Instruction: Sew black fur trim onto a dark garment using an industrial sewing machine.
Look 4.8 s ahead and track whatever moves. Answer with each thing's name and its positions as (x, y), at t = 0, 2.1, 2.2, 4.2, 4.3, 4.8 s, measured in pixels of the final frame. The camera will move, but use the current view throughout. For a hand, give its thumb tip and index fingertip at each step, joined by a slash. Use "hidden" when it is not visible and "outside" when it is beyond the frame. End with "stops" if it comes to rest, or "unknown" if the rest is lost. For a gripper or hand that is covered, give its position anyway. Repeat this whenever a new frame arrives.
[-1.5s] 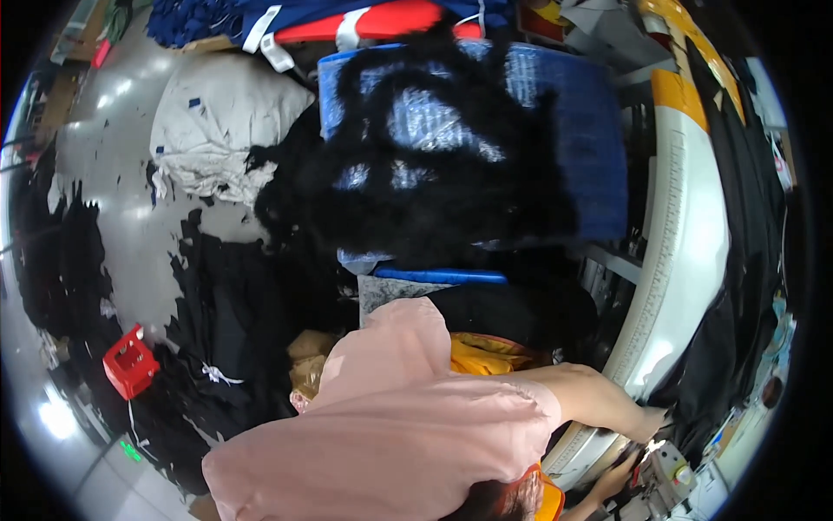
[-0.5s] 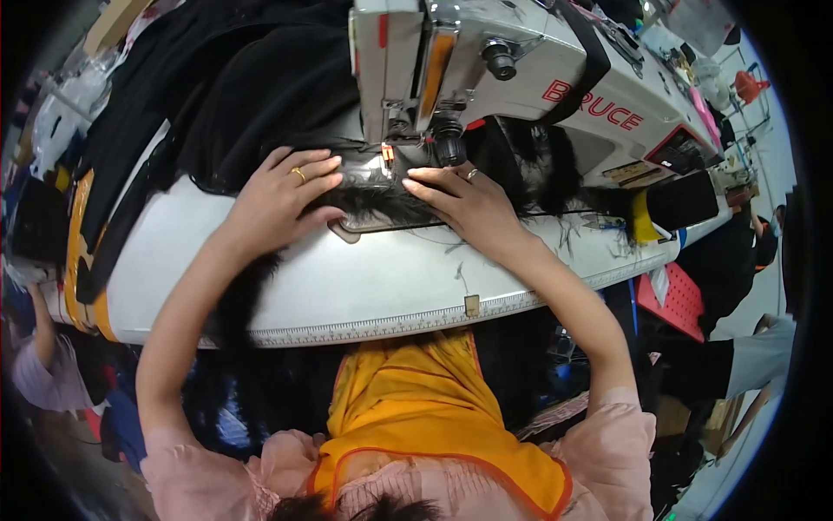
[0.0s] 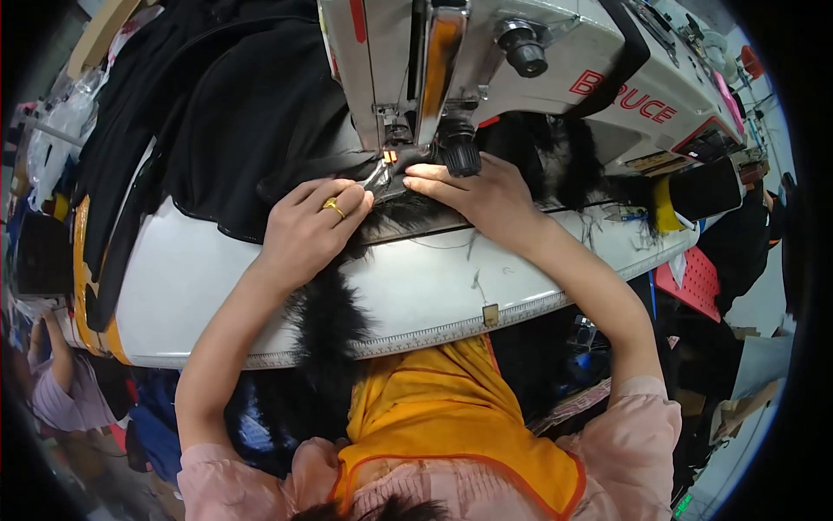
black garment: (260, 137) (268, 124) (269, 121) (268, 143) (264, 141) (262, 130)
black fur trim strip: (328, 287) (336, 273) (337, 271) (365, 309) (363, 310) (344, 288)
left hand: (357, 212)/(368, 194) (359, 190)/(376, 171) (360, 188)/(378, 169) (385, 233)/(410, 204) (404, 242)/(402, 208) (363, 193)/(371, 186)
right hand: (449, 194)/(420, 180) (471, 170)/(456, 158) (472, 168)/(459, 157) (455, 224)/(419, 197) (452, 227)/(419, 201) (449, 176)/(432, 153)

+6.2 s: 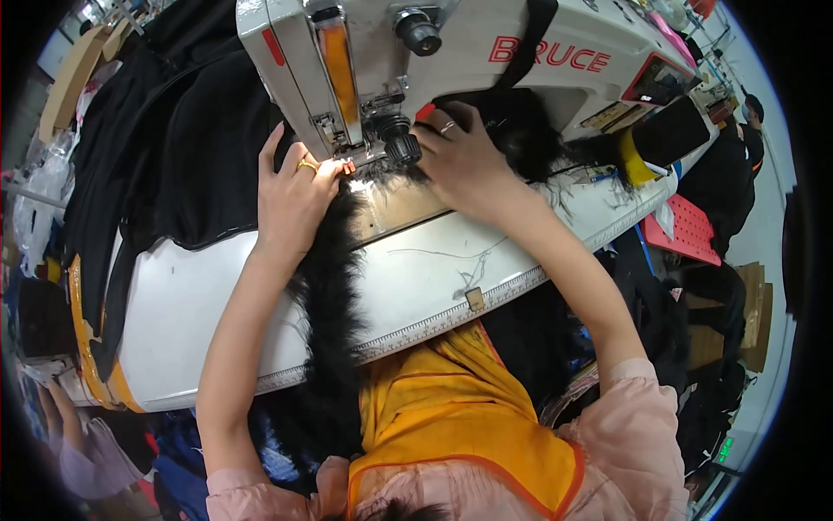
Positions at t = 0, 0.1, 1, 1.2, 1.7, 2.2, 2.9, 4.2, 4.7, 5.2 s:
black fur trim strip: (331, 284) (328, 285) (328, 281) (327, 279) (318, 278) (315, 294) (338, 300) (317, 286) (322, 301) (320, 280)
left hand: (332, 177)/(331, 167) (333, 174)/(332, 164) (340, 181)/(342, 170) (335, 179)/(333, 172) (326, 171)/(325, 159) (338, 208)/(341, 187) (351, 224)/(352, 189) (331, 182)/(333, 170) (339, 207)/(359, 184) (338, 189)/(340, 179)
right hand: (425, 158)/(414, 142) (407, 172)/(389, 152) (426, 159)/(400, 146) (420, 157)/(398, 144) (418, 149)/(395, 136) (406, 192)/(362, 180) (400, 193)/(373, 181) (416, 143)/(409, 136) (444, 157)/(425, 148) (429, 158)/(412, 153)

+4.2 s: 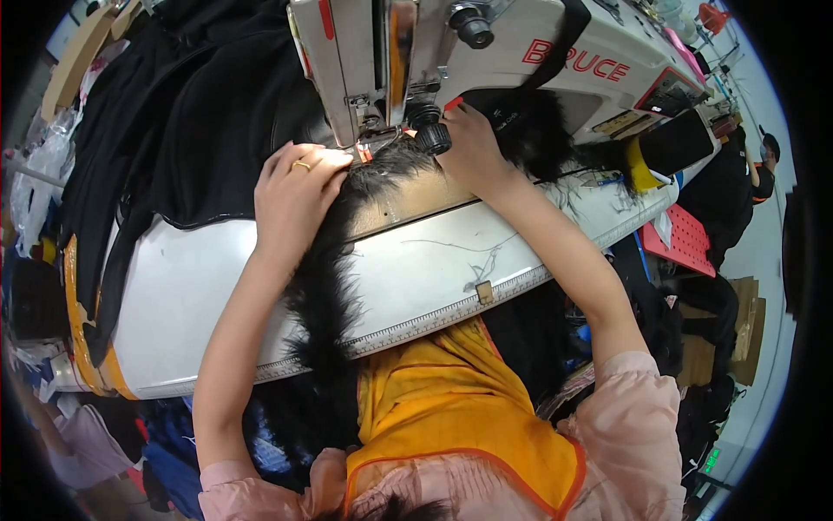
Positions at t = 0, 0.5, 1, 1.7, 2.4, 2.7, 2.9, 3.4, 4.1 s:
black garment: (237, 133) (234, 138) (228, 128) (230, 127) (232, 138) (237, 143) (226, 132) (217, 133) (227, 152)
black fur trim strip: (321, 276) (326, 291) (325, 270) (325, 270) (320, 282) (337, 281) (332, 268) (328, 271) (347, 260)
left hand: (340, 171)/(343, 159) (348, 197)/(370, 174) (347, 178)/(350, 169) (340, 177)/(338, 168) (329, 185)/(329, 174) (355, 195)/(353, 184) (349, 175)/(343, 170) (349, 169)/(341, 163) (328, 193)/(344, 179)
right hand: (426, 137)/(420, 130) (454, 152)/(436, 142) (439, 153)/(422, 147) (430, 148)/(415, 137) (399, 166)/(378, 145) (435, 157)/(423, 142) (437, 149)/(430, 137) (434, 136)/(418, 125) (427, 174)/(416, 154)

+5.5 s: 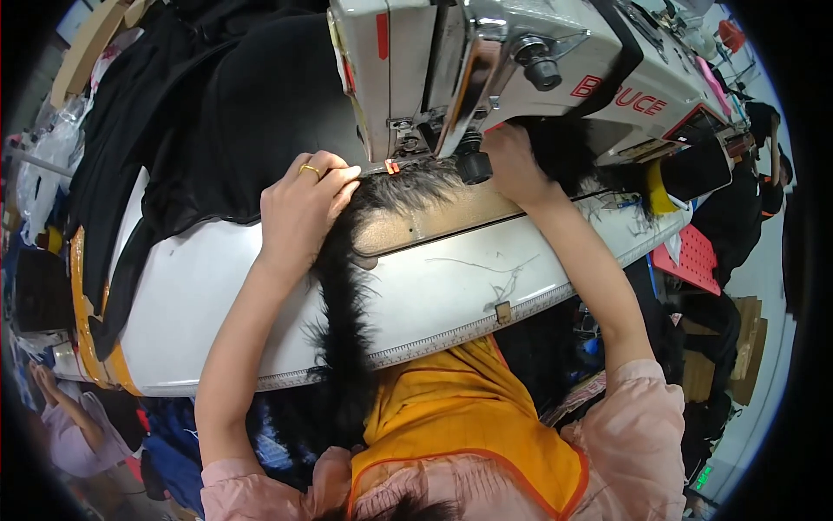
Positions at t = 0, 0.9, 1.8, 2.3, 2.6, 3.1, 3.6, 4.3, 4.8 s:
black garment: (260, 124) (260, 141) (255, 130) (255, 144) (265, 137) (265, 128) (244, 127) (254, 135) (250, 123)
black fur trim strip: (340, 287) (343, 308) (338, 292) (342, 314) (346, 305) (357, 284) (349, 288) (348, 298) (333, 280)
left hand: (352, 183)/(351, 174) (356, 214)/(362, 200) (337, 196)/(334, 175) (352, 220)/(357, 208) (358, 209)/(364, 197) (372, 183)/(379, 169) (362, 185)/(358, 177) (360, 204)/(365, 192) (345, 185)/(348, 173)
right hand: (468, 153)/(453, 145) (452, 173)/(422, 165) (459, 146)/(452, 141) (450, 188)/(414, 181) (464, 169)/(446, 159) (479, 136)/(476, 127) (471, 140)/(460, 130) (450, 172)/(415, 160) (437, 171)/(438, 164)

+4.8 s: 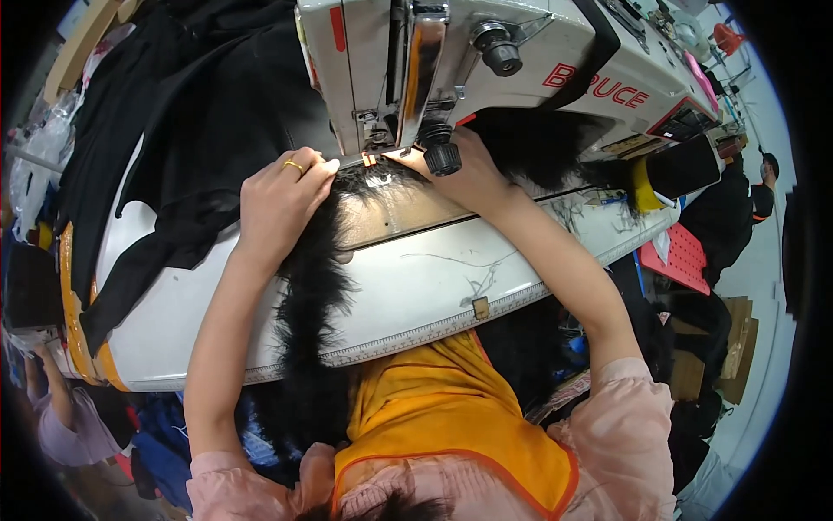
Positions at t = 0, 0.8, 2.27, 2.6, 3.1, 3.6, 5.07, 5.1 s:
black garment: (234, 117) (224, 127) (232, 128) (243, 151) (240, 149) (237, 159) (237, 122) (235, 122)
black fur trim strip: (312, 274) (307, 276) (324, 283) (315, 308) (309, 307) (338, 291) (326, 281) (325, 290)
left hand: (325, 179)/(328, 167) (328, 170)/(321, 162) (338, 157)/(349, 148) (328, 216)/(334, 198) (343, 213)/(344, 199) (355, 204)/(351, 196) (286, 200)/(277, 168) (301, 191)/(290, 164)
right hand: (418, 166)/(419, 159) (416, 141)/(390, 132) (463, 117)/(435, 110) (466, 171)/(425, 153) (428, 176)/(390, 169) (446, 159)/(442, 156) (429, 146)/(433, 132) (421, 149)/(420, 134)

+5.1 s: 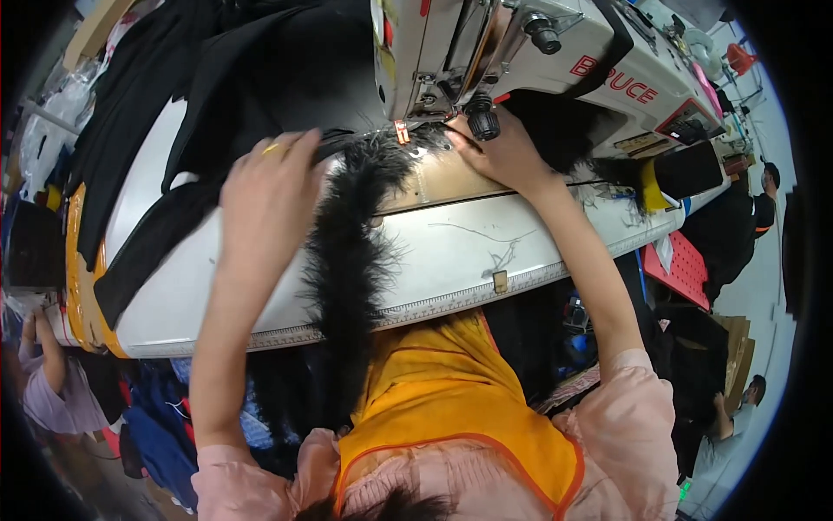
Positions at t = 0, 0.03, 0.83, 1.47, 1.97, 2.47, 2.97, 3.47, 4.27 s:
black garment: (276, 89) (274, 88) (279, 113) (270, 107) (301, 114) (299, 107) stops
black fur trim strip: (346, 254) (347, 260) (358, 256) (354, 250) (350, 271) (334, 273) (347, 261) (354, 257) (343, 274)
left hand: (319, 167)/(312, 135) (334, 160)/(325, 132) (379, 152)/(381, 145) (373, 153)/(365, 140) (376, 197)/(395, 176) (367, 176)/(382, 159) (376, 164)/(381, 148) (377, 150)/(383, 143) (380, 174)/(389, 160)
right hand: (456, 131)/(460, 118) (449, 133)/(448, 119) (487, 136)/(463, 120) (482, 136)/(471, 123) (498, 165)/(464, 144) (458, 161)/(448, 132) (464, 145)/(438, 129) (470, 132)/(472, 126) (496, 152)/(462, 134)

